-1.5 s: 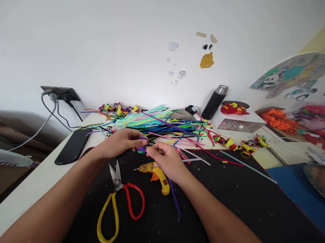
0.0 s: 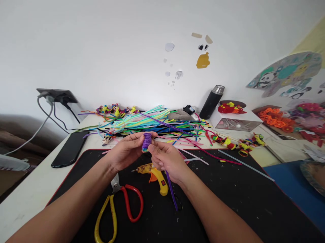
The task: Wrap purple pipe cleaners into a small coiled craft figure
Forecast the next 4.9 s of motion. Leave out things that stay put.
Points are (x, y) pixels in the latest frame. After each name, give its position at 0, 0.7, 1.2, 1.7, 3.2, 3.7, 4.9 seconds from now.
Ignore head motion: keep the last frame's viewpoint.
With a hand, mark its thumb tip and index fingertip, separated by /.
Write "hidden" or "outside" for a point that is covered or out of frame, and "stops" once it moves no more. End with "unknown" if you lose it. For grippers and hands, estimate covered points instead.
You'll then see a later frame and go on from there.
left hand: (147, 137)/(153, 137) (151, 140)/(143, 146) (150, 141)/(142, 147) (148, 139)/(142, 146) (147, 136)/(151, 138) (151, 136)/(155, 142) (151, 142)/(147, 149)

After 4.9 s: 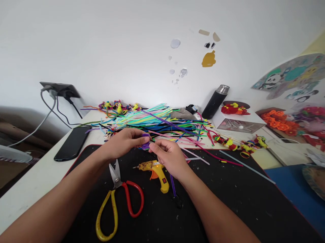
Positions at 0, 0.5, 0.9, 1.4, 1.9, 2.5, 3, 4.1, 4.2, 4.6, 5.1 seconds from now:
purple coiled pipe cleaner figure: (145, 142) (145, 140) (147, 140) (149, 139) (153, 136) (146, 140) (148, 141) (148, 139) (149, 138) stops
left hand: (154, 139)/(149, 147) (150, 137)/(149, 144) (148, 134)/(151, 137) (148, 135)/(154, 136) (154, 133)/(155, 136) (154, 138)/(149, 144) (155, 139)/(150, 145) (152, 135)/(154, 138) (152, 135)/(155, 137) (151, 133)/(158, 132) (153, 133)/(156, 130)
right hand: (148, 143)/(151, 151) (149, 142)/(151, 151) (151, 140)/(152, 149) (152, 141)/(153, 154) (151, 140)/(152, 148) (148, 146)/(150, 153) (150, 144)/(152, 151) (150, 141)/(153, 149) (152, 141)/(153, 149) (156, 139)/(151, 151) (149, 143)/(151, 148)

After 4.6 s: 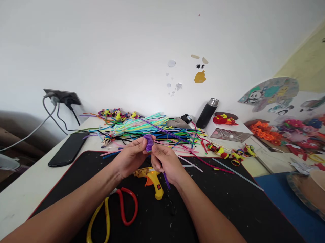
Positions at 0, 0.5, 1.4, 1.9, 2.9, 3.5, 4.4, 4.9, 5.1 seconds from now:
purple coiled pipe cleaner figure: (149, 142) (148, 144) (142, 150) (141, 149) (137, 148) (130, 142) (108, 122) (101, 120) (102, 120)
left hand: (148, 139)/(154, 138) (149, 139)/(152, 137) (143, 161)/(153, 147) (142, 161)/(152, 148) (136, 158)/(147, 145) (133, 150)/(140, 140) (114, 128)/(119, 117) (106, 127)/(114, 115) (107, 128)/(116, 115)
right hand: (152, 144)/(147, 156) (146, 148)/(147, 154) (139, 156)/(145, 162) (139, 155)/(144, 163) (144, 154)/(145, 160) (149, 150)/(149, 155) (93, 228)/(112, 202) (99, 225)/(115, 196) (96, 229)/(115, 197)

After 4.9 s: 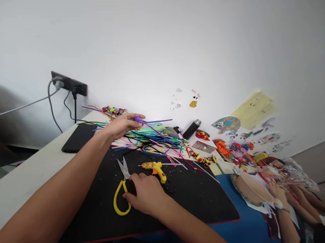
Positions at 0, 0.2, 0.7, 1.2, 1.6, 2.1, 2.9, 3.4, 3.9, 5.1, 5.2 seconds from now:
purple coiled pipe cleaner figure: (138, 120) (139, 120) (139, 120) (141, 121) (149, 131) (158, 136) (146, 124) (146, 124) (151, 132) stops
red and yellow handled scissors: (126, 182) (126, 182) (128, 183) (149, 171) (164, 159) (162, 167) (156, 168) (157, 167) (159, 163) stops
left hand: (143, 126)/(145, 118) (144, 127)/(147, 119) (144, 126)/(146, 119) (147, 128)/(149, 120) (153, 137)/(154, 130) (162, 144)/(164, 135) (153, 131)/(152, 123) (153, 133)/(152, 124) (156, 139)/(158, 131) (155, 141)/(158, 131) (154, 141)/(158, 130)
right hand: (122, 198)/(130, 180) (120, 201)/(130, 181) (127, 196)/(130, 186) (152, 166)/(150, 171) (172, 154)/(163, 157) (164, 157)/(150, 157) (158, 161)/(144, 159) (157, 158)/(145, 160) (158, 150)/(148, 156) (153, 149)/(147, 157) (153, 149)/(147, 157)

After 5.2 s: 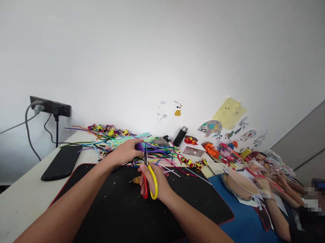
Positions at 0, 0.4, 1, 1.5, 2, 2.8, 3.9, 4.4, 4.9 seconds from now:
purple coiled pipe cleaner figure: (139, 146) (139, 147) (139, 149) (135, 142) (138, 143) (148, 155) (155, 157) (156, 158) (157, 159)
red and yellow handled scissors: (148, 172) (147, 173) (146, 178) (122, 203) (112, 206) stops
left hand: (143, 153)/(146, 142) (142, 154)/(145, 148) (142, 155)/(145, 144) (141, 148)/(143, 139) (142, 150)/(148, 139) (151, 163)/(157, 151) (159, 166)/(162, 153) (160, 165)/(158, 156) (162, 164)/(160, 157)
right hand: (141, 161)/(137, 170) (140, 162)/(137, 172) (138, 165)/(138, 177) (106, 212)/(121, 205) (124, 180)/(125, 184) (151, 160)/(149, 166) (157, 160)/(156, 168) (159, 160)/(157, 168) (160, 160)/(160, 169)

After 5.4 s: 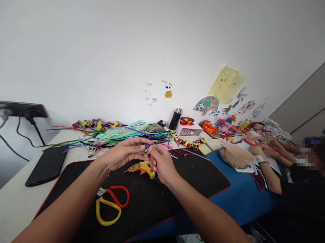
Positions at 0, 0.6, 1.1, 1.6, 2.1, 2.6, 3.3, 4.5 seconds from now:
purple coiled pipe cleaner figure: (146, 148) (148, 148) (149, 147) (148, 149) (148, 149) (148, 150) (144, 146) (134, 134)
yellow hot glue gun: (143, 168) (143, 168) (143, 168) (143, 168) (143, 168) (143, 168) (143, 168) (157, 151)
left hand: (147, 147)/(151, 143) (148, 148)/(151, 143) (149, 149)/(151, 142) (150, 150)/(151, 144) (150, 149)/(151, 144) (150, 150)/(151, 146) (145, 147)/(147, 141) (133, 136)/(133, 129)
right hand: (148, 147)/(152, 155) (150, 149)/(152, 154) (150, 150)/(153, 156) (150, 152)/(154, 157) (152, 149)/(151, 156) (152, 149)/(153, 153) (153, 150)/(150, 156) (153, 156)/(155, 158)

